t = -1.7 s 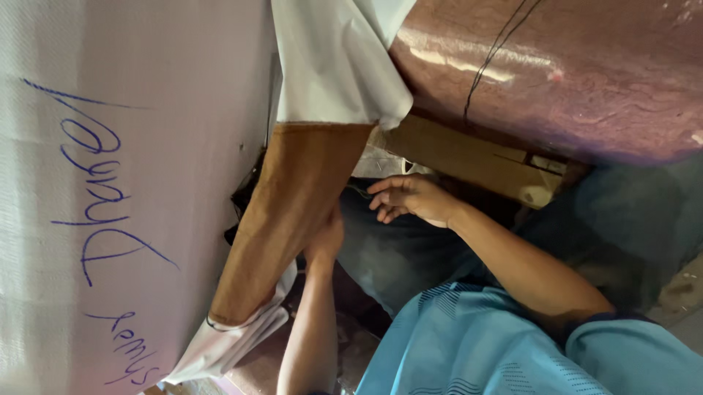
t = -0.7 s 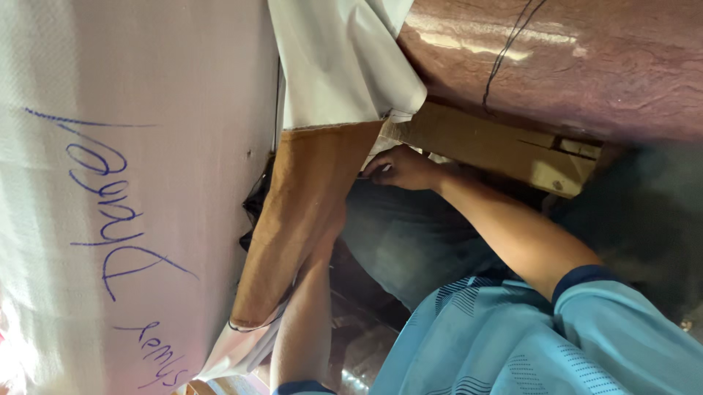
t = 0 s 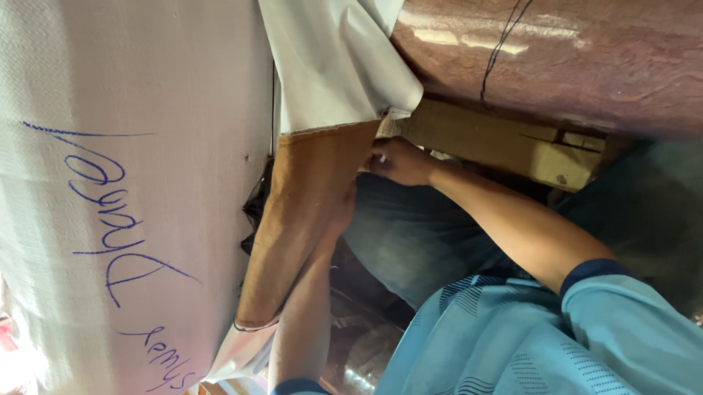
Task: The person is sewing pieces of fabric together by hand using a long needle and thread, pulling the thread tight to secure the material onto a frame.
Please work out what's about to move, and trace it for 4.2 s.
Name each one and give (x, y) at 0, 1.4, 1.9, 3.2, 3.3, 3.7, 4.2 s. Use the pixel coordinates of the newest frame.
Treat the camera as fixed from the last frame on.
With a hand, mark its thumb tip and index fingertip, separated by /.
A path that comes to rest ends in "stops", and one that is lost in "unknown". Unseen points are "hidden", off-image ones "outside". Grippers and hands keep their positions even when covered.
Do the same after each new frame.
brown and white fabric cover: (302, 214) (302, 216) (298, 210) (295, 212) (295, 212) (289, 213) (294, 195)
left hand: (330, 166)/(326, 156) (326, 171)/(323, 162) (321, 170)/(320, 163) (332, 172)/(337, 168) (334, 171)/(339, 167) (319, 185)/(324, 181) (331, 270)/(331, 258)
right hand: (367, 168)/(362, 164) (364, 183)/(359, 175) (366, 180)/(354, 177) (345, 172)/(337, 168) (343, 173)/(335, 168) (351, 163)/(341, 153) (352, 159)/(346, 146)

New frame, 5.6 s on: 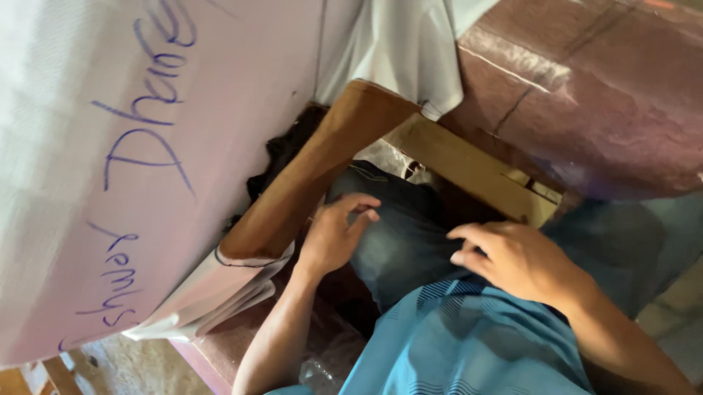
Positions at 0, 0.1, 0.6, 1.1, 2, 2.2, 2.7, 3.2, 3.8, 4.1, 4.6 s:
long metal needle with green loop: (321, 49) (321, 49) (321, 49) (321, 49) (321, 49) (321, 49) (321, 49) (321, 49) (321, 49) (321, 49) (339, 48)
dark sewing thread: (371, 173) (371, 173) (371, 173) hidden hidden hidden hidden (425, 213) (183, 348) outside (265, 288)
brown and white fabric cover: (313, 170) (313, 170) (313, 170) (321, 175) (324, 161) (326, 157) (314, 162) (305, 177) stops
left hand: (370, 216)/(374, 201) (371, 217)/(374, 202) (345, 220)/(336, 197) (338, 211)/(321, 186) (281, 169)/(281, 166) (286, 161)/(292, 134) (274, 170)/(277, 165) (193, 298)/(202, 293) (175, 360)/(182, 344) outside/(203, 392) (320, 243)/(326, 236)
right hand: (455, 255)/(455, 230) (444, 267)/(436, 239) (405, 243)/(407, 238) (426, 290)/(418, 233) (428, 295)/(417, 253) (424, 298)/(414, 260) (451, 270)/(440, 250) (465, 237)/(453, 227) (445, 236)/(434, 220) (410, 253)/(403, 228) (343, 62)/(343, 51)

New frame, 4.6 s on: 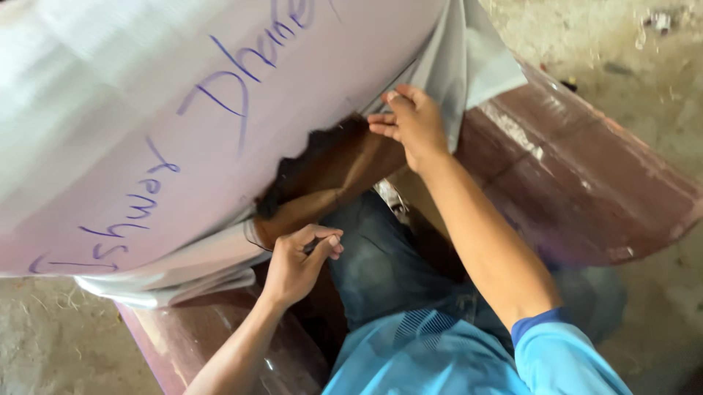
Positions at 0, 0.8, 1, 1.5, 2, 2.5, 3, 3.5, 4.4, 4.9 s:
long metal needle with green loop: (393, 83) (384, 53) (392, 41) hidden hidden hidden (391, 91) (412, 118) (403, 78) (421, 62)
dark sewing thread: (294, 254) (342, 195) (348, 196) (365, 198) hidden hidden hidden hidden hidden hidden
brown and white fabric cover: (330, 181) (330, 181) (347, 172) (363, 174) (371, 167) (366, 167) (365, 168) (362, 164) (303, 210) (299, 219)
left hand: (334, 238)/(339, 235) (314, 219)/(315, 212) (324, 156)/(330, 145) (364, 129)/(370, 121) (358, 132)/(363, 120) (352, 132)/(361, 117) (354, 130)/(357, 118) (351, 133)/(357, 117) (348, 148)/(345, 134) (348, 147)/(344, 139)
right hand: (392, 95)/(389, 89) (382, 60)/(374, 65) (385, 58)/(377, 60) outside/(393, 24) outside/(399, 17) outside (374, 101)/(377, 98) (379, 119)/(385, 130) (377, 92)/(372, 103) (365, 102)/(365, 114)

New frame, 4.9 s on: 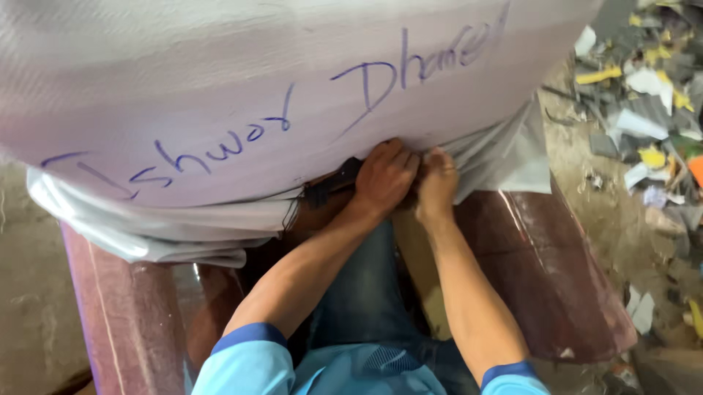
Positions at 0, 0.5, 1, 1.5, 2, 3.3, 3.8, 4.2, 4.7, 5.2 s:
long metal needle with green loop: (532, 142) (592, 143) outside outside hidden outside outside hidden hidden hidden
dark sewing thread: hidden (458, 166) (505, 168) (521, 188) (560, 233) (440, 241) (392, 248) (456, 237) (481, 255) (549, 385)
brown and white fabric cover: (335, 205) (343, 198) (410, 194) (415, 192) stops
left hand: (411, 167)/(411, 159) (412, 163)/(416, 149) (411, 164)/(417, 152) (405, 173)/(386, 167) (399, 169)/(401, 182) (465, 225)/(484, 234) (441, 188)/(461, 206) (501, 256)/(524, 276) (511, 279)/(533, 292) (517, 278)/(518, 296)
right hand: (439, 139)/(432, 148) (546, 121)/(533, 142) (673, 176)/(640, 181) (680, 211)/(654, 236) outside outside outside (449, 387)/(451, 379) (430, 358)/(422, 360) outside

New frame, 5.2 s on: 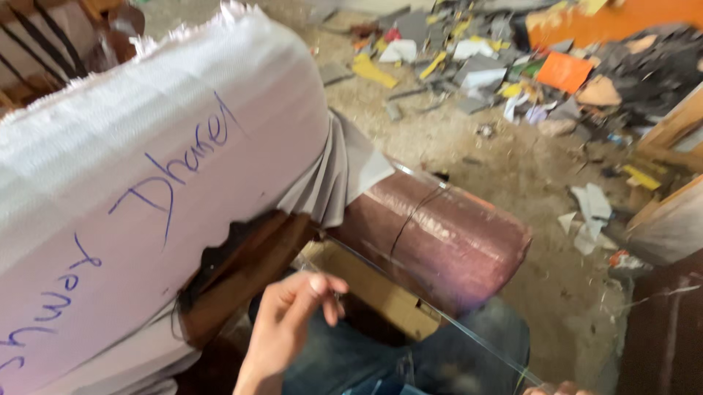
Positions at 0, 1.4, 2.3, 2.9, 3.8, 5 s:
dark sewing thread: (450, 320) (428, 275) (415, 284) (378, 265) (424, 324) hidden
left hand: (320, 279)/(343, 287) (471, 292)/(502, 304) (466, 291)/(494, 306) (410, 269)/(435, 277) (287, 235)/(273, 215) (331, 334)/(324, 335)
right hand: (453, 375)/(445, 378) (524, 371)/(503, 363) (472, 367)/(464, 356) outside outside (514, 362)/(508, 335)

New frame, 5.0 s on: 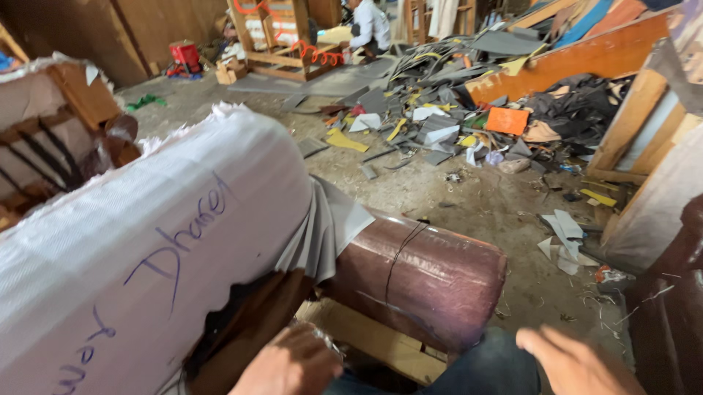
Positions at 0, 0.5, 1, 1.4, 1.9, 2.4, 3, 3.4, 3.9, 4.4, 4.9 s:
dark sewing thread: hidden (375, 224) (321, 232) (322, 244) (327, 267) (346, 293) (302, 324) (307, 312) (308, 307) (307, 319) (340, 333)
left hand: (337, 366)/(331, 368) (237, 275)/(247, 289) (293, 254)/(287, 237) (276, 260)/(276, 250) (289, 336)/(304, 325) (293, 289)/(306, 284) (290, 304)/(303, 295) (293, 310)/(302, 303) (294, 309)/(307, 301) (295, 308)/(305, 301) (288, 307)/(298, 308)
right hand: (532, 374)/(519, 347) (403, 236)/(393, 230) (369, 241)/(371, 239) (372, 236)/(373, 237) (360, 239)/(361, 239) (395, 303)/(389, 294) (304, 333)/(303, 319) (322, 305)/(322, 314) (324, 323)/(323, 311) (315, 338)/(318, 340) (363, 344)/(366, 351)

